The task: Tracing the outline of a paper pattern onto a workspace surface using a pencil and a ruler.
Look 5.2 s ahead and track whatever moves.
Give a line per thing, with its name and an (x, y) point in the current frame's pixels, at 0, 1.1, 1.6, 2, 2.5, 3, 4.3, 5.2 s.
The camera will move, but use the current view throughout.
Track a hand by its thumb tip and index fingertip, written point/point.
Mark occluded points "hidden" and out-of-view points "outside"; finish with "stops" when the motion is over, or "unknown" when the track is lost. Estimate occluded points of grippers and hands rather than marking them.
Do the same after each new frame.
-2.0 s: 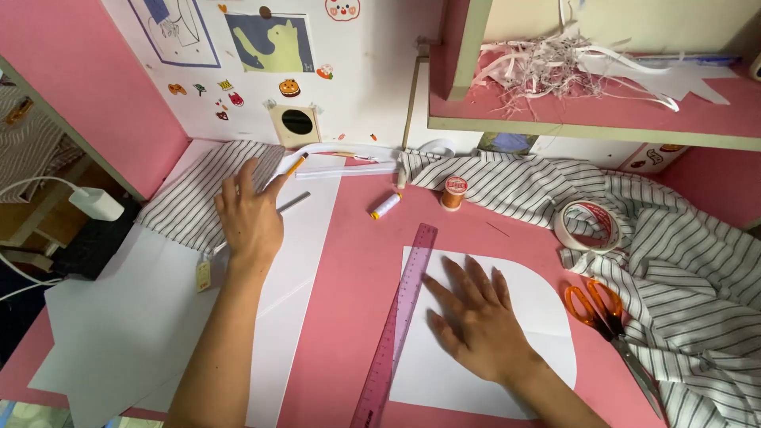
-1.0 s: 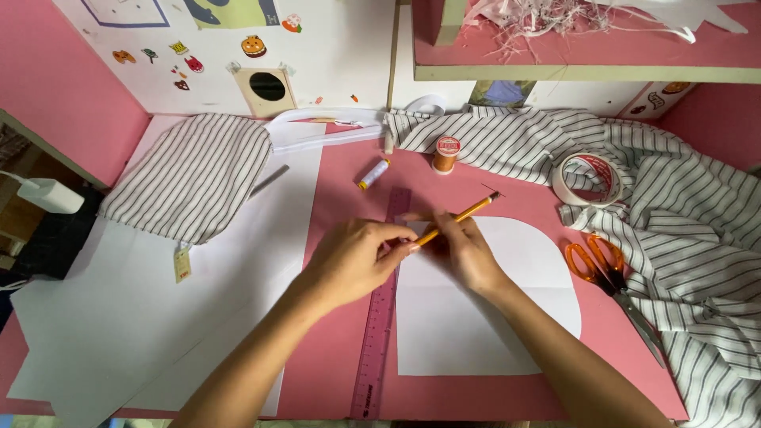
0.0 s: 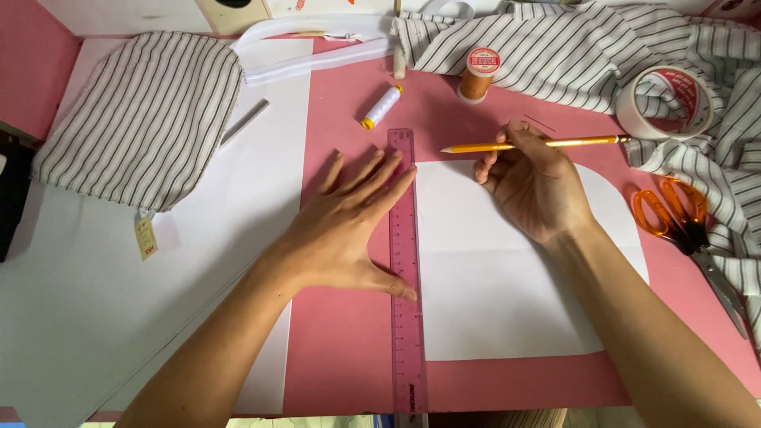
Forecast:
orange pencil: (535, 144) (527, 154) (516, 181) (516, 180) (514, 180) (511, 180) (507, 184) (505, 185)
right hand: (511, 122)/(508, 139) (494, 139)/(487, 149) (461, 160)/(467, 171) (460, 161)/(465, 170) (460, 161)/(463, 170) (459, 160)/(460, 169) (454, 164)/(456, 172) (453, 163)/(453, 173)

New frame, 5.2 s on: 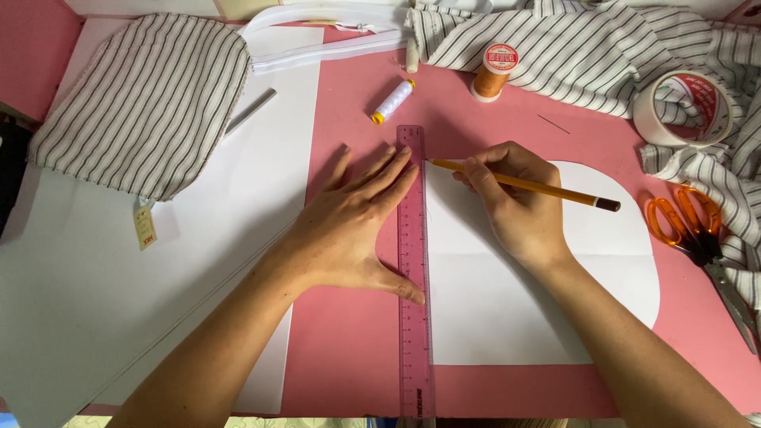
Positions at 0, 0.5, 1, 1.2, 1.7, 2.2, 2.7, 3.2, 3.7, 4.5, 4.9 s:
orange pencil: (523, 184) (510, 202) (559, 412) outside (615, 298) (567, 277) (666, 215) (680, 199) (619, 173) (571, 204) (569, 204)
pink transparent ruler: (414, 271) (413, 275) (410, 271) (410, 270) (381, 267) (352, 267) (350, 251) stops
white arch-shaped paper pattern: (539, 258) (539, 258) (539, 258) (539, 258) (534, 264) (509, 273) (501, 265) (544, 279) (537, 275) stops
left hand: (420, 307)/(414, 165) (421, 309)/(414, 165) (420, 305)/(414, 165) (421, 305)/(417, 167) (386, 320)/(401, 174) (434, 212)/(430, 143) (474, 233)/(456, 174) (563, 324)/(508, 302) (448, 214)/(447, 176) (437, 211)/(442, 174) (437, 212)/(442, 175)
right hand: (470, 160)/(470, 170) (469, 176)/(462, 182) (485, 368)/(484, 380) (487, 386)/(487, 402) (597, 241)/(561, 216) (524, 258)/(500, 225) (658, 157)/(603, 150) (678, 141)/(647, 166) (565, 144)/(555, 153) (511, 177)/(514, 179) (511, 176)/(513, 179)

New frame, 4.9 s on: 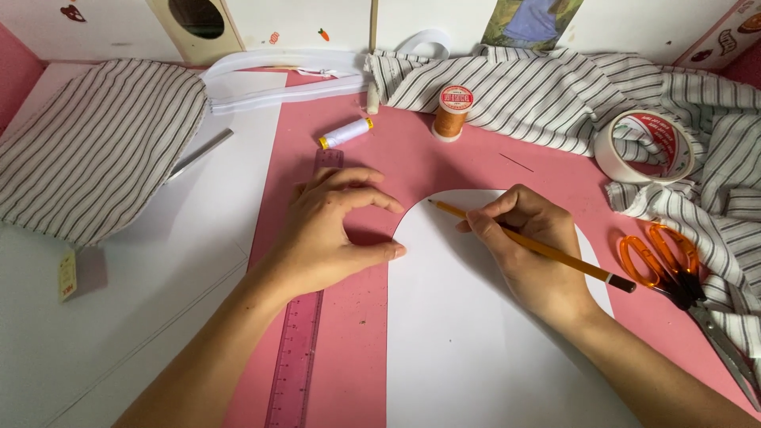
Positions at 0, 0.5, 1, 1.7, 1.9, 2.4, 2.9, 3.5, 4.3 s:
orange pencil: (531, 244) (530, 245) (526, 249) (524, 252) (523, 253) (522, 252) (518, 258) (514, 262) (515, 266)
right hand: (470, 215)/(472, 218) (470, 216)/(471, 221) (465, 219)/(466, 225) (459, 224)/(463, 229) (460, 226)/(462, 228) (459, 226)/(462, 230) (457, 234)/(467, 243) (451, 242)/(459, 253) (450, 246)/(460, 256)

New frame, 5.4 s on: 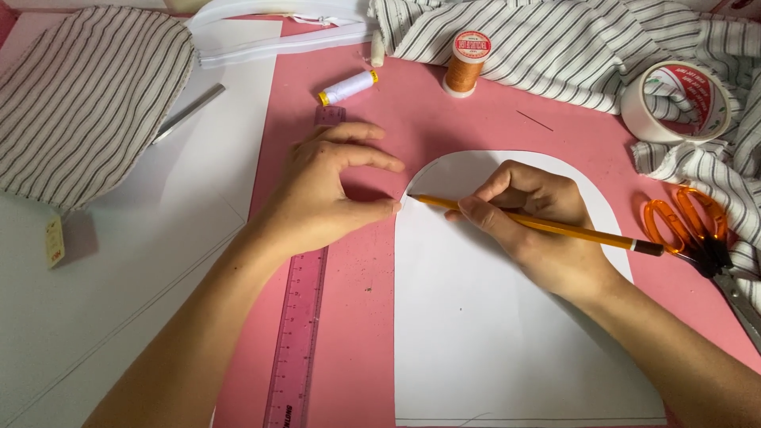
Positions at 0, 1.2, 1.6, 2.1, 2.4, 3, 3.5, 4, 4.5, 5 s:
orange pencil: (535, 224) (534, 230) (535, 233) (536, 235) (536, 234) (536, 233) (551, 213) (538, 221) (536, 220) (532, 228)
white arch-shaped paper pattern: (518, 287) (518, 287) (518, 287) (518, 287) (518, 287) (518, 287) (514, 287) (496, 284) stops
left hand: (390, 208)/(402, 172) (394, 210)/(403, 171) (397, 210)/(404, 173) (395, 210)/(402, 172) (396, 209)/(403, 173) (394, 209)/(404, 173) (390, 197)/(398, 169) (394, 246)/(403, 174) (394, 250)/(402, 176) (384, 239)/(401, 174)
right hand: (467, 200)/(476, 214) (463, 219)/(482, 226) (463, 219)/(482, 229) (463, 224)/(481, 233) (463, 227)/(478, 237) (462, 225)/(478, 237) (487, 183)/(498, 195) (466, 197)/(474, 195) (461, 197)/(468, 201) (464, 209)/(470, 210)

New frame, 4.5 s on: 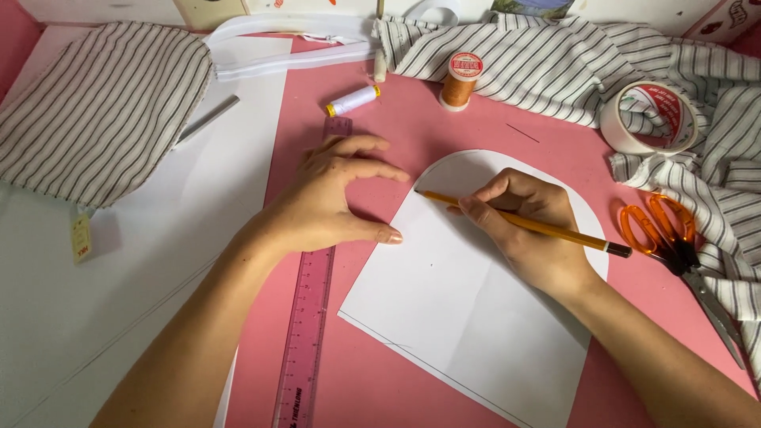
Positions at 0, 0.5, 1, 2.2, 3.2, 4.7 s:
orange pencil: (523, 222) (520, 229) (515, 238) (536, 209) (508, 251) (501, 279)
white arch-shaped paper pattern: (486, 278) (486, 278) (486, 278) (489, 267) (484, 262) (484, 262)
left hand: (396, 248)/(403, 182) (387, 239)/(403, 180) (382, 236)/(401, 178) (384, 254)/(400, 184) (381, 248)/(403, 186) (374, 236)/(403, 187)
right hand: (456, 202)/(462, 205) (459, 212)/(464, 213) (449, 221)/(457, 220) (463, 190)/(473, 188) (447, 235)/(459, 241) (439, 256)/(448, 265)

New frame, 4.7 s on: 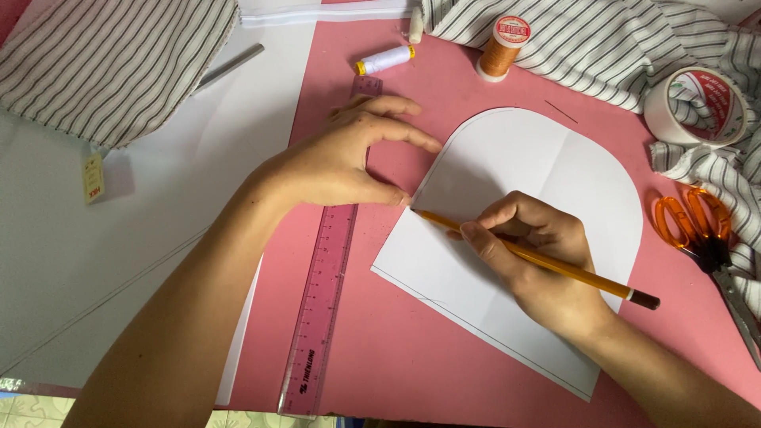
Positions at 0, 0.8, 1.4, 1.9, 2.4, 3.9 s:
orange pencil: (534, 257) (526, 275) (518, 288) (511, 305) (505, 314) (535, 289)
right hand: (469, 229)/(478, 238) (458, 251)/(469, 260) (448, 268)/(453, 270) (440, 284)/(447, 283) (436, 293)/(440, 289) (462, 268)/(470, 273)

